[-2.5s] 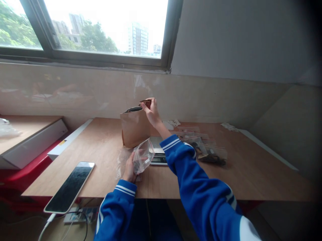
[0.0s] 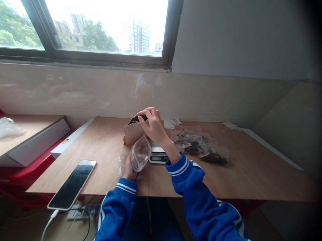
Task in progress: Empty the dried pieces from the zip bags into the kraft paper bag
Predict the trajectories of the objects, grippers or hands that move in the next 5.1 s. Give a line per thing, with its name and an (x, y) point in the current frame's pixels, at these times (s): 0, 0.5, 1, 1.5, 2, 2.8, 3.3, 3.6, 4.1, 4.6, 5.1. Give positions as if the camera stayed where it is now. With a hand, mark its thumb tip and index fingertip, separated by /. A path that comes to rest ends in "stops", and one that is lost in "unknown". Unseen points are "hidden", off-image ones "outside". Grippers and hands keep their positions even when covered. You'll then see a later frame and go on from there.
clear zip bag: (141, 154) (139, 153) (140, 152) (141, 153) (140, 156) (142, 154) (142, 154) (142, 154) (158, 160) (172, 177) (174, 179)
small dark dried pieces: hidden hidden hidden hidden (144, 136) (139, 106) hidden hidden hidden hidden hidden
left hand: (133, 150)/(141, 147) (133, 151)/(140, 147) (133, 151)/(140, 146) (135, 151)/(141, 148) (136, 150)/(142, 147) (138, 149)/(144, 148) (137, 149)/(144, 149) (137, 150)/(142, 148) (141, 152)/(146, 151) (148, 150)/(151, 149) (139, 153)/(138, 151)
right hand: (140, 118)/(138, 116) (138, 162)/(137, 163) (137, 168)/(131, 160) (139, 169)/(135, 168) (145, 138)/(141, 136) (142, 107)/(138, 105) (141, 111)/(140, 113) (150, 121)/(148, 122) (177, 147)/(173, 148) (190, 158)/(185, 160) (190, 160)/(185, 163)

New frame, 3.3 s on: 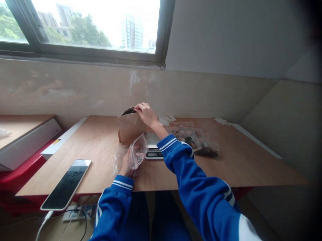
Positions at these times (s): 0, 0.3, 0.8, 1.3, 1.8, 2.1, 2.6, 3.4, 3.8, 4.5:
clear zip bag: (137, 152) (137, 152) (155, 157) (169, 173) (171, 175) (168, 175) (160, 171) (154, 151) (146, 154) (134, 159)
left hand: (133, 147)/(139, 146) (132, 148)/(138, 146) (137, 149)/(142, 148) (144, 147)/(146, 146) (134, 151)/(134, 149) (148, 150)/(151, 151) (148, 151)/(151, 152) (148, 165)/(145, 161) (138, 165)/(136, 163) (125, 163)/(121, 159)
right hand: (136, 109)/(135, 111) (145, 119)/(143, 120) (172, 143)/(168, 144) (184, 153)/(179, 156) (184, 155)/(180, 158) (182, 154)/(176, 157) (174, 154)/(167, 153) (165, 156)/(159, 158) (160, 160)/(152, 162) (185, 157)/(183, 150)

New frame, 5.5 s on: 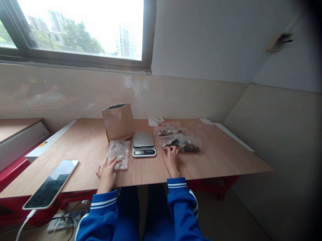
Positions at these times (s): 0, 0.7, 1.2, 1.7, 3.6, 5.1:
clear zip bag: (172, 143) (172, 149) (157, 162) (139, 161) (148, 159) (145, 163)
left hand: (112, 169)/(121, 161) (139, 167)/(142, 164) (152, 165)/(153, 162) (138, 155)/(139, 159) (124, 157)/(131, 164) (138, 159)/(141, 156)
right hand: (165, 152)/(165, 149) (169, 157)/(168, 157) (170, 151)/(169, 151) (145, 156)/(144, 162) (165, 152)/(160, 157) (139, 165)/(140, 153)

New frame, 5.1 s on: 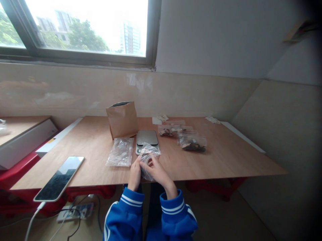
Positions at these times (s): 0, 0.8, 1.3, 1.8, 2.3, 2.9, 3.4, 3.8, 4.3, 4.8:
clear zip bag: (148, 161) (147, 159) (147, 155) (156, 150) (145, 140) (122, 148) (122, 150) (125, 149) (128, 149) (128, 150)
tan curled dried piece: hidden (152, 156) (157, 150) (171, 148) (172, 148) (129, 102) (120, 106) hidden hidden hidden
left hand: (141, 157)/(144, 154) (138, 153)/(142, 149) (141, 150)/(144, 147) (149, 145)/(153, 144) (139, 142)/(145, 138) (123, 152)/(127, 147) (122, 153)/(126, 148) (123, 151)/(127, 146) stops
right hand: (142, 163)/(144, 151) (145, 156)/(147, 153) (156, 151)/(159, 151) (171, 149)/(173, 150) (172, 149)/(174, 150) (128, 103)/(132, 106) (126, 107)/(122, 108) (126, 112)/(122, 112) (130, 142)/(125, 142) (125, 160)/(125, 152)

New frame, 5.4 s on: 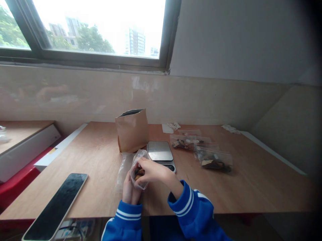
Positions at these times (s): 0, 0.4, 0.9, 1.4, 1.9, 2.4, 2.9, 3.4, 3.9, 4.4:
clear zip bag: (139, 169) (138, 170) (137, 168) (137, 168) (137, 168) (136, 168) (136, 168) (144, 161) (147, 162) (142, 162)
bunch of dark dried pieces: (139, 173) (138, 174) (137, 166) (145, 150) (133, 110) (135, 121) hidden hidden hidden hidden
tan and dark dried pieces: hidden hidden hidden (136, 173) (137, 173) (136, 174) (136, 174) (148, 165) (146, 165) (147, 161)
left hand: (136, 168)/(139, 163) (135, 168)/(139, 162) (135, 169)/(139, 164) (133, 168)/(138, 161) (134, 168)/(138, 161) (134, 169)/(138, 162) (134, 167)/(137, 160) (137, 173)/(134, 158) (142, 172)/(138, 169) (135, 169)/(133, 168)
right hand: (136, 185)/(137, 171) (135, 186)/(135, 170) (133, 175)/(135, 164) (139, 156)/(138, 145) (129, 110)/(131, 103) (132, 126)/(130, 120) (146, 133)/(139, 133) (141, 175)/(141, 170) (143, 173)/(139, 167) (140, 169)/(140, 164)

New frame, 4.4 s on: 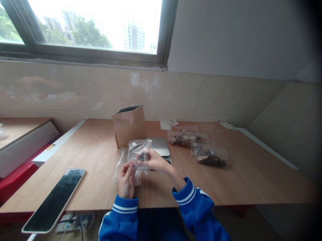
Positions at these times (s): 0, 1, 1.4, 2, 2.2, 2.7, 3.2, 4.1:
clear zip bag: (139, 157) (133, 162) (134, 161) (133, 161) (134, 161) (134, 161) (133, 161) (151, 166)
tan and dark dried pieces: (143, 157) (138, 111) (136, 112) (137, 123) (137, 124) hidden hidden hidden
left hand: (132, 164)/(131, 163) (129, 165)/(127, 163) (129, 165)/(127, 163) (129, 165)/(128, 163) (128, 165)/(127, 163) (129, 165)/(127, 163) (129, 165)/(128, 162) (135, 174)/(133, 162)
right hand: (136, 164)/(137, 159) (140, 114)/(136, 109) (142, 115)/(134, 112) (139, 124)/(138, 125) (138, 126)/(138, 122) (132, 124)/(144, 129) (130, 124)/(143, 129) (166, 154)/(165, 153)

